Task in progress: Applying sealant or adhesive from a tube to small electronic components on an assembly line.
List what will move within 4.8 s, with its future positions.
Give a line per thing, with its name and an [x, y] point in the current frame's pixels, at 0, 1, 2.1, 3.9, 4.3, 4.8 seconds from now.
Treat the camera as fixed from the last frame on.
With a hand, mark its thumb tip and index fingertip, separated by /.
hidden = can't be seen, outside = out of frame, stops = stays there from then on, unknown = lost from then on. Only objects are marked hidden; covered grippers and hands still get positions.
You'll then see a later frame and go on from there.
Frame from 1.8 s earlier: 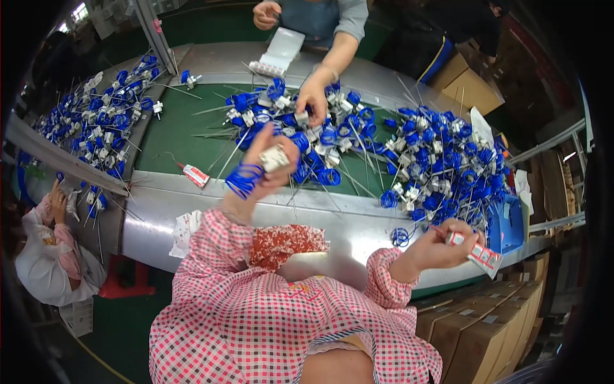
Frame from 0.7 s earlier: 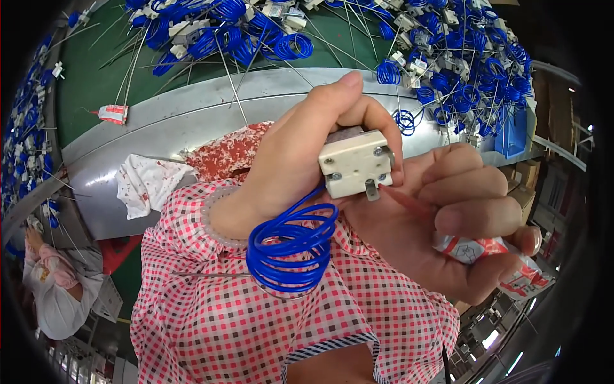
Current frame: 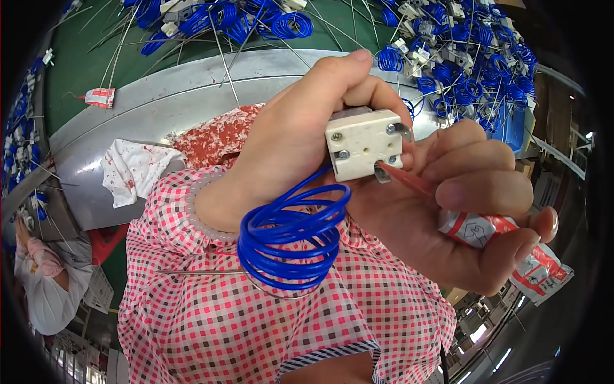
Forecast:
red and white sealant tube: [501, 245] [510, 220] [516, 183] [493, 188] [501, 167] [505, 175]
white thermostat with blue coil: [363, 146] [346, 139] [359, 139] hidden hidden hidden
left hand: [353, 44]/[399, 126] [342, 44]/[389, 126] [366, 57]/[395, 134] unknown
right hand: [527, 265]/[553, 203] [517, 225]/[547, 166] [508, 165]/[508, 115] [499, 185]/[494, 178] [513, 158]/[508, 138] [517, 156]/[511, 128]

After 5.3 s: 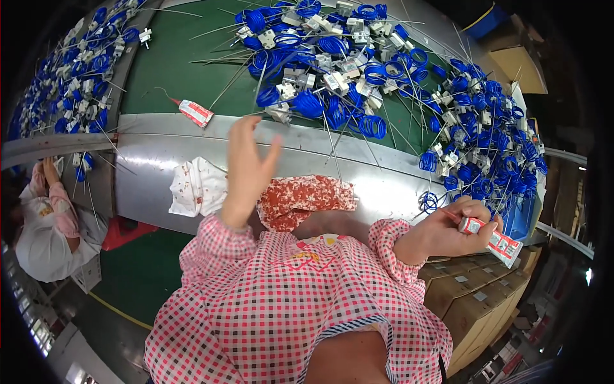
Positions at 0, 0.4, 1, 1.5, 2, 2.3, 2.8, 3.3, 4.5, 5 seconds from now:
red and white sealant tube: [490, 237] [488, 241] [491, 247] [484, 276] [474, 265] [475, 267] [468, 274] [473, 253] [485, 307] [469, 302]
white thermostat with blue coil: [279, 112] [243, 118] [355, 204] [385, 231] [387, 225] [388, 227] [389, 221] [382, 223] outside hidden
left hand: [268, 132]/[253, 120] [254, 122]/[231, 102] [358, 247]/[384, 182] [400, 242]/[418, 209] [403, 244]/[419, 203] [405, 251]/[417, 202] [407, 250]/[413, 201] [398, 250]/[403, 211] outside [519, 131]/[533, 126]
right hand: [496, 223]/[500, 208] [494, 226]/[492, 214] [503, 251]/[512, 215] [500, 300]/[505, 259] [490, 295]/[495, 244] [487, 298]/[502, 240] [475, 303]/[500, 246] [490, 278]/[500, 222] [494, 302]/[491, 293] [478, 297]/[474, 290]

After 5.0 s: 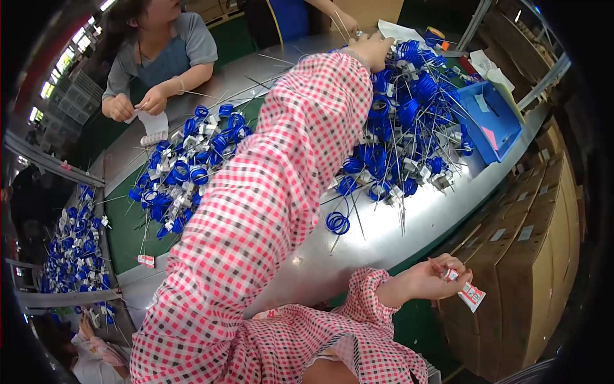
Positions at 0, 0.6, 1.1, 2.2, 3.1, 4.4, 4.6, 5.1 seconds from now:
red and white sealant tube: [463, 288] [450, 269] [368, 257] [366, 256] [165, 300] [167, 311] [164, 300] [149, 286]
white thermostat with blue coil: hidden hidden hidden [126, 238] [173, 286] [168, 291] stops
left hand: [380, 61]/[389, 38] [145, 122]/[153, 108] [201, 207]/[191, 190] [116, 239]/[118, 230] [189, 295]/[172, 253] [184, 302]/[168, 255] [188, 301]/[163, 238] [182, 311]/[168, 254]
right hand: [472, 273]/[463, 268] [455, 247]/[443, 245] [355, 237]/[355, 228] [349, 235]/[355, 221] [171, 311]/[146, 268] [174, 338]/[145, 285] [169, 321]/[141, 276] [152, 304]/[138, 262]

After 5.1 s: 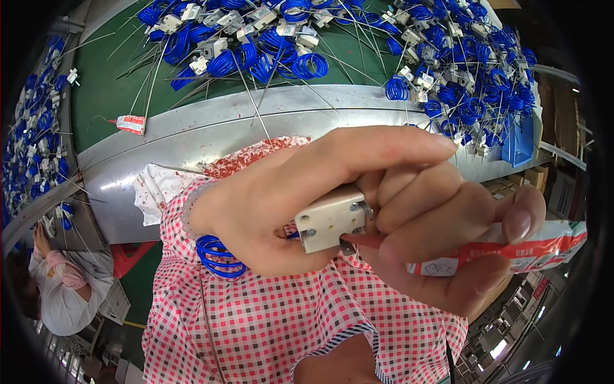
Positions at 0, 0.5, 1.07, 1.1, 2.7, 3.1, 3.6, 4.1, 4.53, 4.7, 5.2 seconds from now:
red and white sealant tube: [494, 253] [493, 243] [493, 251] [492, 252] [483, 223] [493, 209] [498, 196] [491, 200] [490, 195] stops
left hand: [373, 259]/[427, 145] [363, 250]/[411, 142] [361, 264]/[407, 151] [359, 265]/[407, 153] [487, 18]/[482, 15] outside [248, 37]/[252, 29] outside outside outside [183, 17]/outside
right hand: [485, 290]/[535, 212] [470, 286]/[529, 206] [444, 280]/[531, 197] [435, 283]/[533, 199] [492, 221]/[487, 206] [502, 204]/[498, 191] [506, 187]/[499, 172] [497, 190]/[493, 175] [494, 185]/[492, 174] [493, 182]/[490, 170] [493, 178]/[490, 166]

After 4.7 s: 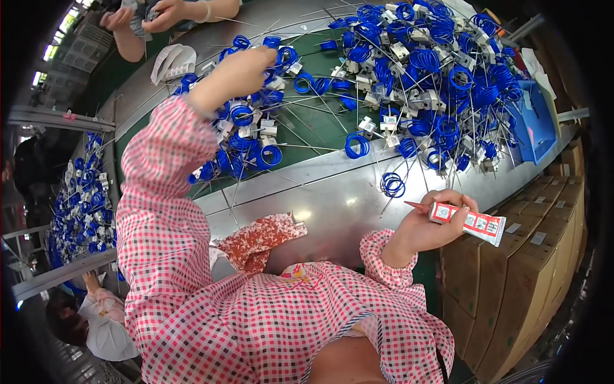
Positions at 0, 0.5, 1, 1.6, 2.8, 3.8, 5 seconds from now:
red and white sealant tube: [466, 221] [459, 221] [415, 202] [387, 226] [380, 232] [388, 192] [292, 309]
white thermostat with blue coil: hidden [168, 147] [221, 228] [238, 238] [189, 243] [205, 238] [223, 284]
left hand: [254, 73]/[266, 65] [164, 154]/[173, 125] [209, 231]/[208, 221] [243, 245]/[227, 229] [203, 247]/[173, 222] [220, 242]/[198, 215] [208, 295]/[241, 256]
right hand: [466, 208]/[464, 194] [457, 206]/[455, 191] [412, 185]/[406, 170] [384, 210]/[380, 190] [393, 224]/[371, 195] [402, 180]/[374, 144] [315, 341]/[272, 297]

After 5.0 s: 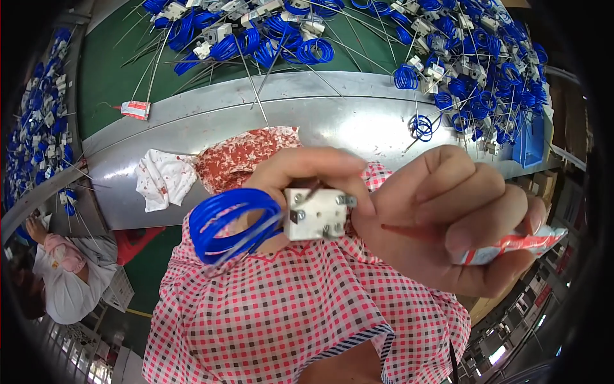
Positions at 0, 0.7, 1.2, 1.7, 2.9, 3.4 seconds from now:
red and white sealant tube: [508, 246] [495, 270] [490, 291] hidden [527, 210] [509, 245]
white thermostat with blue coil: [315, 213] [328, 218] [329, 232] [320, 225] [316, 184] hidden
left hand: [278, 237]/[353, 162] [259, 221]/[372, 185] [257, 243]/[371, 200] [223, 234]/[355, 197] [310, 196]/[331, 149] unknown
right hand: [535, 275]/[545, 225] [505, 319]/[528, 248] [494, 324]/[521, 264] unknown

